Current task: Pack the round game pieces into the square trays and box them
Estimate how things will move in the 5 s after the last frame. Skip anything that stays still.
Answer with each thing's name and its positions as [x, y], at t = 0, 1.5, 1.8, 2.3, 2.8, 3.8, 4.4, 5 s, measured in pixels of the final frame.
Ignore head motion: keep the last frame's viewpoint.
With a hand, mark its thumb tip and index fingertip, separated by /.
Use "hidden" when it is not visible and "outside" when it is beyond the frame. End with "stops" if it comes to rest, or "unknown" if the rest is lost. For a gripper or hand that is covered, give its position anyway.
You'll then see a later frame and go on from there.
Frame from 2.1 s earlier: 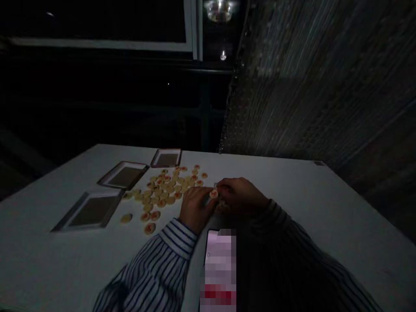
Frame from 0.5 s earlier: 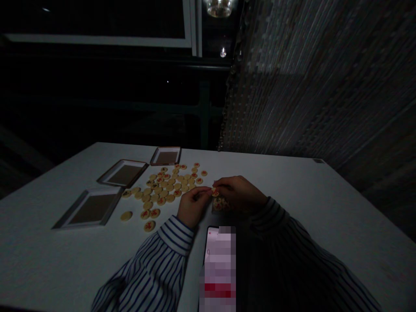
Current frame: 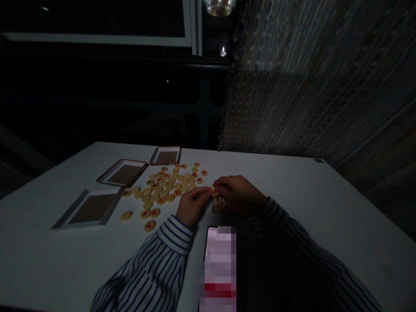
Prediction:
right hand: [219, 188]/[213, 187] [216, 191]/[213, 185] [217, 192]/[215, 185] [220, 193]/[219, 189] [221, 196]/[221, 194] [223, 196]/[222, 197] stops

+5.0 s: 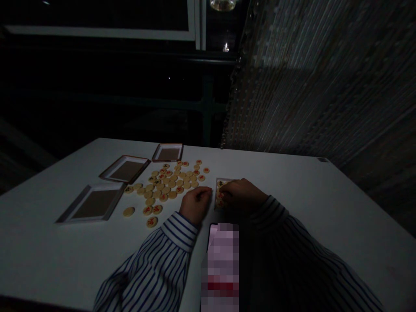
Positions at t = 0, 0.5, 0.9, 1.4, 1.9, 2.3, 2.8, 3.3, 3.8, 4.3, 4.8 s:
left hand: [211, 193]/[212, 191] [210, 192]/[212, 191] [210, 192]/[212, 191] [214, 198]/[215, 194] [216, 203]/[215, 196] [219, 213]/[219, 195] [216, 211]/[218, 195] [215, 210]/[218, 195] [216, 210]/[219, 195] [216, 214]/[218, 196] [214, 210]/[212, 199]
right hand: [225, 196]/[226, 197] [226, 197]/[227, 197] [227, 191]/[226, 191] [249, 196]/[246, 187] [254, 217]/[248, 197] [253, 214]/[247, 196] [252, 213]/[247, 196] [252, 213]/[246, 197] [252, 214]/[246, 197] [252, 217]/[244, 197] [254, 216]/[247, 194]

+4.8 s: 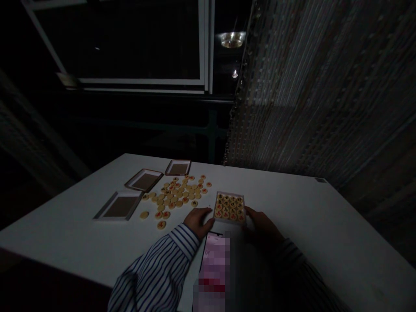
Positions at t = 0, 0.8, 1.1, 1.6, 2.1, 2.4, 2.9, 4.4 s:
left hand: [212, 219]/[211, 210] [207, 216]/[208, 211] [201, 218]/[204, 212] [174, 210]/[173, 203] [172, 209]/[170, 202] [172, 208]/[171, 202] [173, 209]/[172, 204] [182, 202]/[183, 197]
right hand: [246, 227]/[241, 207] [246, 217]/[245, 206] [242, 214]/[238, 206] [214, 206]/[211, 202] [193, 204]/[190, 201] [188, 206]/[185, 201] [189, 207]/[186, 201] [203, 199]/[200, 192]

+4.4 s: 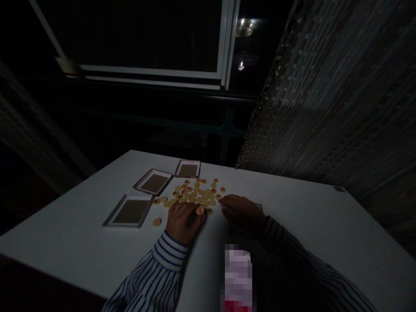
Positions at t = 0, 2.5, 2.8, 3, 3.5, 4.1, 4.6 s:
round wooden game piece with red character: [200, 211] hidden hidden hidden [235, 209] [240, 208] [243, 210]
left hand: [200, 214]/[201, 207] [238, 214]/[238, 210] [236, 214]/[237, 208] [233, 210]/[235, 207] [232, 208]/[232, 206] [229, 208]/[228, 206] [229, 213]/[228, 210]
right hand: [224, 211]/[219, 202] [242, 213]/[239, 213] unknown

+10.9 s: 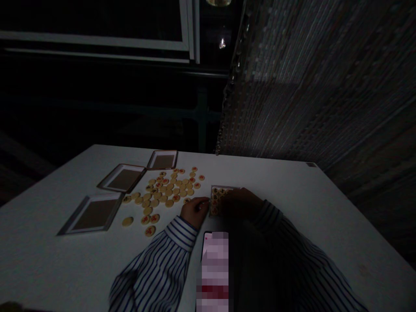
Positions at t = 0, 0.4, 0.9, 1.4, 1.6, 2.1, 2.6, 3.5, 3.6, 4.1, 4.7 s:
left hand: [207, 203]/[209, 200] [207, 204]/[209, 200] [205, 209]/[208, 205] [182, 221]/[187, 215] [166, 220]/[170, 214] [154, 198]/[157, 194] [154, 205]/[158, 199] [153, 204]/[157, 200] [153, 204]/[157, 200] [158, 208]/[159, 196] [161, 207]/[161, 200]
right hand: [224, 210]/[227, 207] [225, 208]/[224, 199] [226, 201]/[225, 198] [217, 203]/[214, 200] [211, 204]/[209, 203] [199, 199]/[198, 197] [174, 207]/[171, 201] [166, 205]/[168, 204] [166, 207]/[167, 204] [159, 202]/[160, 199] [161, 199]/[163, 199]

